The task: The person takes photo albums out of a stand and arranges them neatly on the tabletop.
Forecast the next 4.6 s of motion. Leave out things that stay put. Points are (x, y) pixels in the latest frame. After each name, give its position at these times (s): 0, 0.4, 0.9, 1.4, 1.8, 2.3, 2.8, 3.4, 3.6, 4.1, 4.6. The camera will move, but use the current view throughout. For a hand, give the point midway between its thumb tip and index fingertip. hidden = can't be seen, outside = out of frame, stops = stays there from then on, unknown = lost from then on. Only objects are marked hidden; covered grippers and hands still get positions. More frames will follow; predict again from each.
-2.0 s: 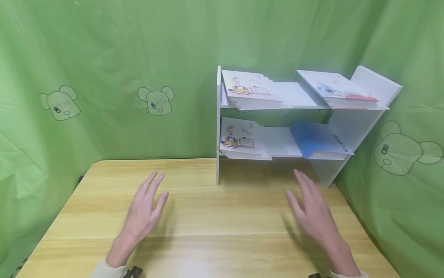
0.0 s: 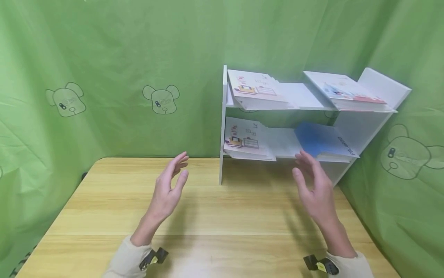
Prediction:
left hand: (198, 161) (202, 158) (209, 153) (214, 147) (219, 141) (222, 136) (227, 130) (234, 122) (236, 117) (239, 109) (244, 103)
right hand: (306, 161) (309, 158) (310, 153) (311, 146) (312, 140) (312, 133) (313, 126) (314, 117) (313, 114) (316, 107) (311, 105)

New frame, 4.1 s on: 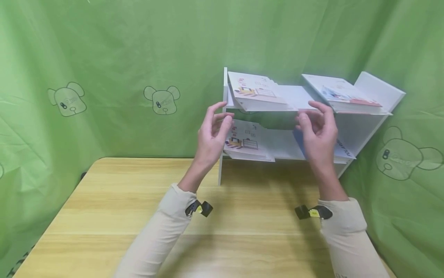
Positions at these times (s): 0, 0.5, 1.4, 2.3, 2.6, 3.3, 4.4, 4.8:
stack of white photo albums with room illustration: (257, 91) (257, 90) (256, 94) (256, 94) (256, 94) (258, 95) (258, 100) (258, 104)
left hand: (239, 110) (245, 104) (245, 101) (243, 104) (241, 107) (241, 109) (241, 115) (240, 119)
right hand: (314, 109) (310, 107) (307, 106) (297, 104) (297, 106) (296, 109) (292, 117) (292, 120)

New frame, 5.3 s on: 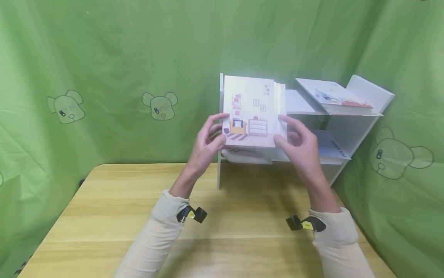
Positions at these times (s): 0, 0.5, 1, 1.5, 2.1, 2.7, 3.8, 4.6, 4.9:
stack of white photo albums with room illustration: (254, 112) (254, 117) (254, 120) (255, 125) (255, 130) (252, 140) (251, 152) (245, 155) (241, 155)
left hand: (237, 127) (237, 132) (238, 135) (239, 140) (238, 144) (236, 154) (235, 167) (229, 169) (226, 170)
right hand: (287, 126) (286, 131) (287, 135) (288, 139) (287, 144) (284, 154) (283, 163) (277, 164) (274, 165)

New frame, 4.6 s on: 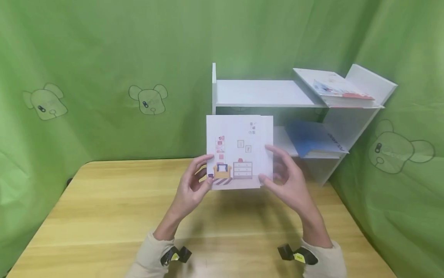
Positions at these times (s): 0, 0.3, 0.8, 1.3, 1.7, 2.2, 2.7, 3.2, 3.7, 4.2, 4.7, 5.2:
stack of white photo albums with room illustration: (240, 152) (236, 153) (233, 154) (228, 155) (222, 157) (219, 157) (212, 159) (208, 161) (203, 163) (201, 165) (195, 166) (190, 165)
left hand: (223, 168) (220, 168) (217, 169) (213, 170) (206, 171) (203, 170) (196, 172) (192, 175) (189, 177) (187, 179) (181, 179) (175, 177)
right hand: (274, 161) (270, 162) (266, 162) (261, 164) (255, 165) (252, 166) (245, 167) (240, 168) (237, 170) (233, 172) (228, 173) (222, 172)

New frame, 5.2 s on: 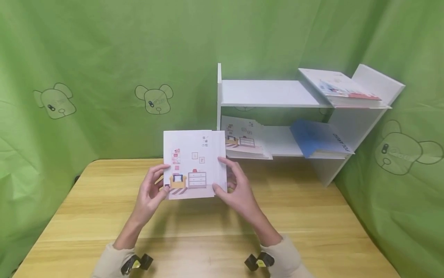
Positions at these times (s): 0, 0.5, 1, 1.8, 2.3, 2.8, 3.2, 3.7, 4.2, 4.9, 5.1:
stack of white photo albums with room illustration: (195, 164) (190, 163) (182, 160) (172, 156) (167, 154) (163, 153) (159, 153) (157, 153) (152, 154) stops
left hand: (180, 176) (174, 175) (167, 172) (157, 167) (152, 166) (148, 164) (145, 164) (143, 164) stops
right hand: (227, 171) (221, 171) (214, 167) (205, 162) (200, 161) (195, 159) (191, 159) (189, 159) (185, 158) stops

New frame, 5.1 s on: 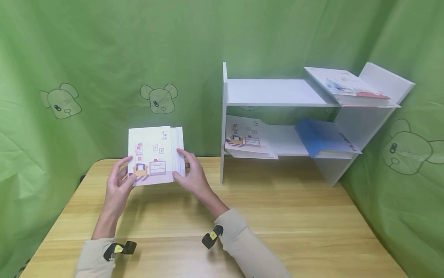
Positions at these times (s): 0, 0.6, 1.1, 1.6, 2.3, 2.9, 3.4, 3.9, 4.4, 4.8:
stack of white photo albums with room illustration: (156, 155) (159, 159) (161, 161) (163, 164) (162, 165) (162, 168) (161, 170) (160, 171) stops
left hand: (146, 166) (149, 168) (151, 169) (155, 171) (155, 172) (154, 174) (154, 176) stops
right hand: (188, 161) (190, 164) (191, 165) (193, 167) (192, 170) (191, 171) (190, 174) (189, 177) stops

